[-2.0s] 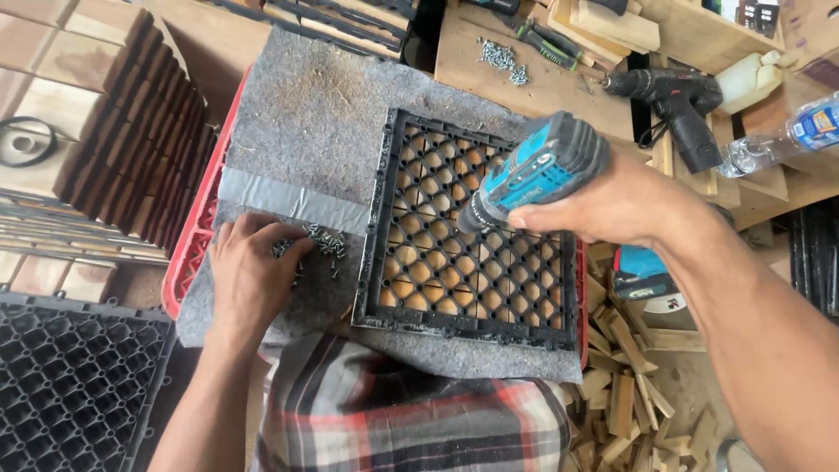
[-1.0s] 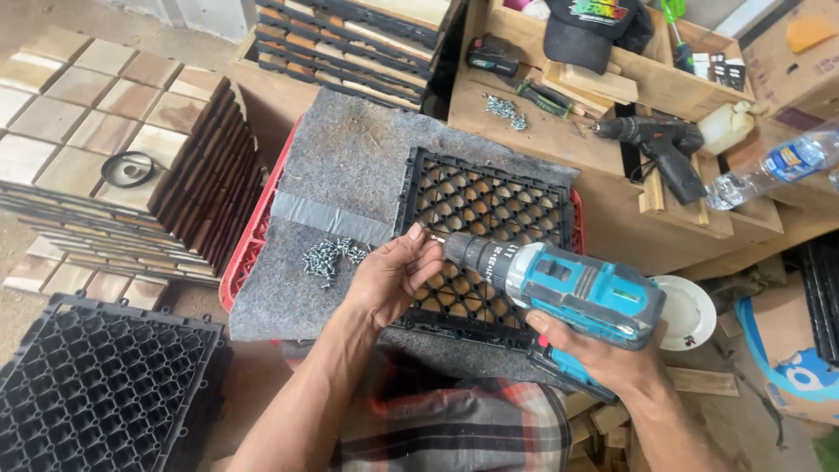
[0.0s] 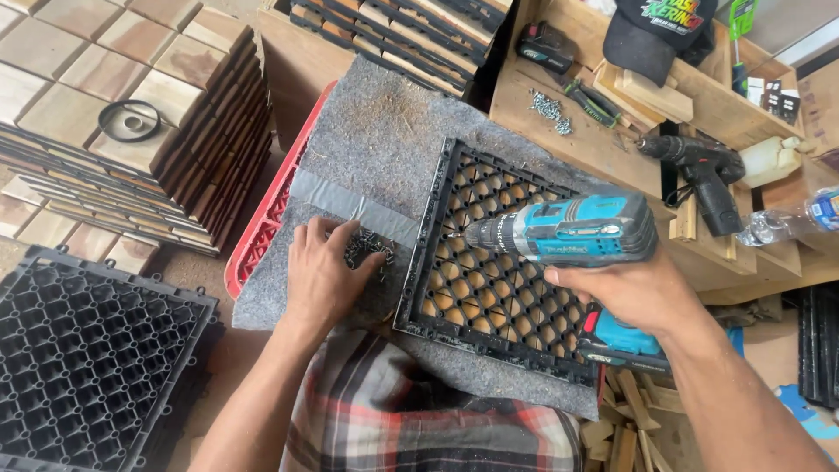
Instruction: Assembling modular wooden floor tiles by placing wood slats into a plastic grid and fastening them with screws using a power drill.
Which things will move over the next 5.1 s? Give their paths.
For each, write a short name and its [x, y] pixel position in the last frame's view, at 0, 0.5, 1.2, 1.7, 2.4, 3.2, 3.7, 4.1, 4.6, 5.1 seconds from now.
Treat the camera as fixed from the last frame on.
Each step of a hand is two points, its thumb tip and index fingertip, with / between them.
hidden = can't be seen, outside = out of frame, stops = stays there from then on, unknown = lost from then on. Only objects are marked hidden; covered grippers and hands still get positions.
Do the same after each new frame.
blue cordless drill: [577, 236] [534, 194] [557, 257] [660, 369] [688, 421] [622, 323] [605, 303] [601, 309] [604, 347] [595, 345]
small silver screw: hidden hidden hidden [508, 267] [529, 283] [512, 310] hidden hidden hidden hidden
left hand: [381, 255]/[353, 220] [375, 246]/[362, 240] [393, 239]/[393, 226] [495, 261]/[503, 270] [519, 279]/[528, 287] [373, 266]/[358, 237] [368, 257]/[363, 240] [369, 245]/[362, 243] [427, 261]/[439, 255] [434, 264]/[439, 276]
right hand: [546, 276]/[546, 242] [526, 250]/[514, 225] [534, 292]/[541, 231] [612, 380]/[624, 357] [681, 433]/[675, 360] [605, 364]/[596, 323] [610, 354]/[585, 310] [604, 357]/[589, 330] [559, 369]/[571, 358] [570, 377]/[576, 311]

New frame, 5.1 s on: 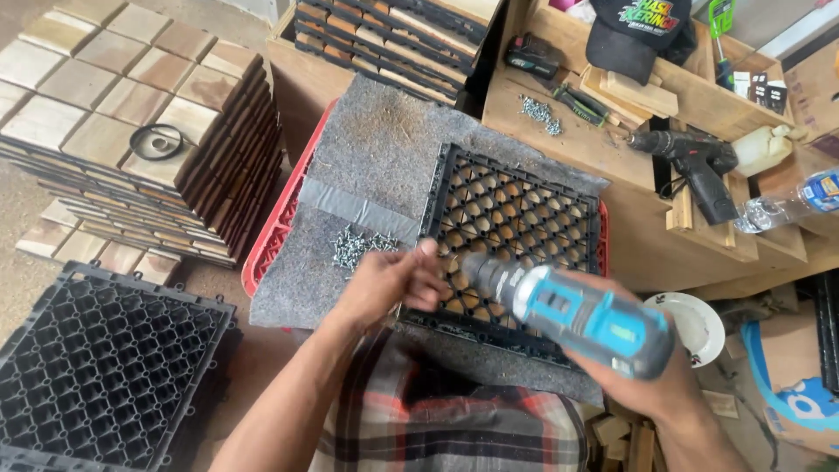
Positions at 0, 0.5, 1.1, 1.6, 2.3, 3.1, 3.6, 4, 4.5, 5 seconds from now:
blue cordless drill: [583, 317] [564, 268] [545, 255] [517, 257] [685, 349] [746, 413] [673, 356] [632, 345] [616, 345] [726, 415]
small silver screw: hidden hidden hidden hidden [515, 257] [564, 309] [545, 323] hidden hidden hidden
left hand: [430, 250]/[437, 263] [375, 257]/[371, 248] [373, 252]/[369, 241] [380, 249]/[375, 241] [513, 247]/[511, 254] [563, 296]/[558, 312] [394, 272]/[376, 233] [375, 266]/[372, 251] [411, 247]/[403, 235] [538, 302]/[540, 296]
right hand: [561, 349]/[565, 288] [545, 308]/[543, 269] [533, 298]/[520, 269] [533, 293]/[516, 267] [624, 356]/[639, 325] [727, 437]/[712, 352] [648, 388]/[636, 338] [651, 374]/[596, 312] [618, 361]/[585, 326] [670, 418]/[688, 384]

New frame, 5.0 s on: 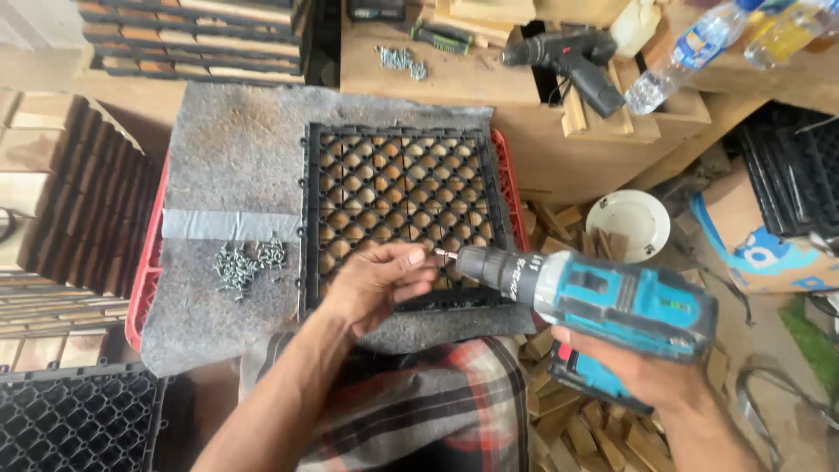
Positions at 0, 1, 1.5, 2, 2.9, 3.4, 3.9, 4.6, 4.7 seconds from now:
blue cordless drill: [610, 307] [597, 280] [554, 265] [529, 272] [593, 300] [568, 322] [580, 203] [538, 168] [531, 170]
small silver screw: [434, 250] [470, 280] hidden hidden hidden hidden hidden hidden hidden
small silver screw: hidden hidden hidden hidden [435, 231] [440, 232] [466, 208] hidden hidden
left hand: [420, 256]/[426, 249] [347, 240]/[337, 225] [248, 279]/[226, 257] [245, 277]/[230, 256] [427, 220]/[435, 231] [430, 226]/[447, 236] [289, 241]/[261, 213] [241, 258]/[231, 253] [227, 256]/[224, 256]
right hand: [561, 329]/[574, 289] [573, 317]/[561, 280] [547, 300]/[522, 256] [544, 294]/[498, 254] [568, 319]/[571, 294] [555, 322]/[549, 259] [557, 244]/[557, 212] [534, 212]/[517, 193] [532, 212]/[515, 194]

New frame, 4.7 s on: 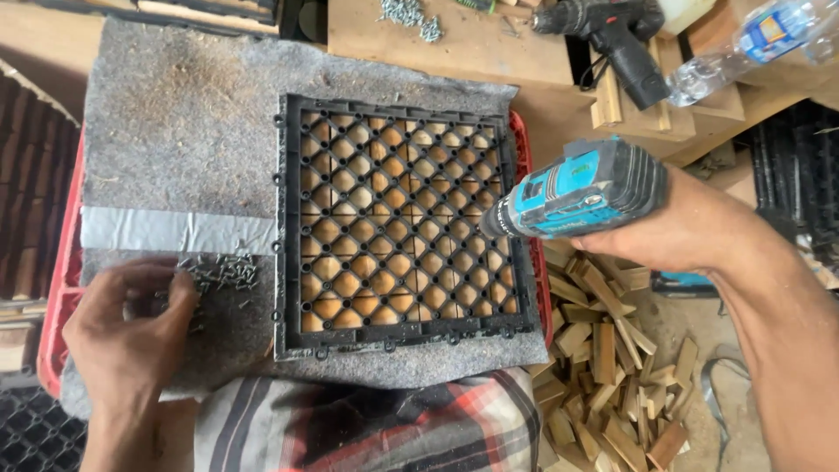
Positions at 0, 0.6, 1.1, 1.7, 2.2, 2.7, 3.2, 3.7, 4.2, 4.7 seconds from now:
blue cordless drill: [583, 194] [640, 300] [609, 335] [604, 226] [553, 222] [531, 209] [594, 271] [601, 320] [609, 256] [600, 164]
small silver screw: hidden hidden [415, 240] [446, 234] hidden hidden hidden hidden hidden hidden
small silver screw: hidden hidden hidden hidden hidden hidden hidden [426, 222] [454, 199] [454, 180]
left hand: [176, 275]/[172, 274] [371, 253]/[376, 239] [400, 235]/[418, 245] [360, 228]/[348, 213] [215, 291]/[173, 253] [177, 267]/[173, 260] [312, 237]/[322, 223] [416, 208]/[426, 223] [389, 219]/[405, 196] [362, 214]/[371, 195]
right hand: [581, 251]/[557, 220] [581, 338]/[598, 277] [552, 358]/[565, 325] [571, 284]/[560, 234] [535, 279]/[518, 235] [532, 254]/[506, 217] [554, 312]/[556, 257] [576, 326]/[573, 288] [574, 288]/[596, 216] [564, 222]/[561, 171]

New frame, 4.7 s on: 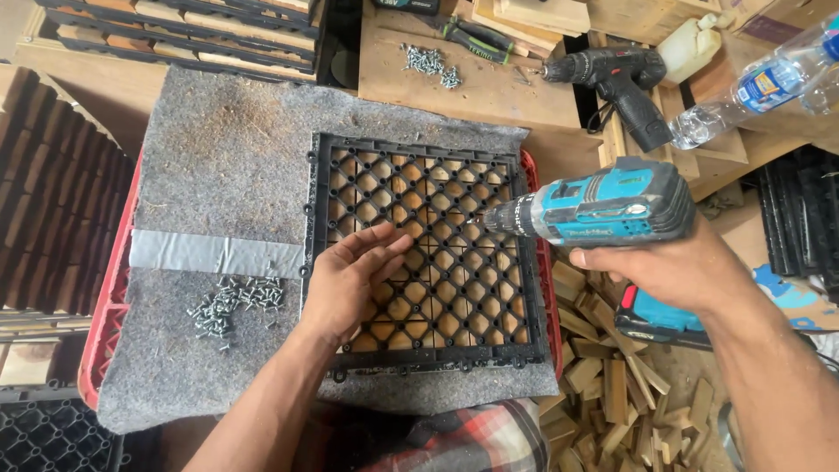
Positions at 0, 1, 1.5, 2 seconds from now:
blue cordless drill: [606, 210] [649, 297] [692, 367] [651, 421]
small silver screw: [471, 220] [448, 286] hidden hidden
left hand: [384, 250]/[393, 232] [445, 292]/[449, 290] [257, 280]/[255, 281] [296, 321]/[284, 259]
right hand: [573, 262]/[569, 215] [611, 346]/[599, 296] [635, 406]/[647, 376] [614, 441]/[619, 449]

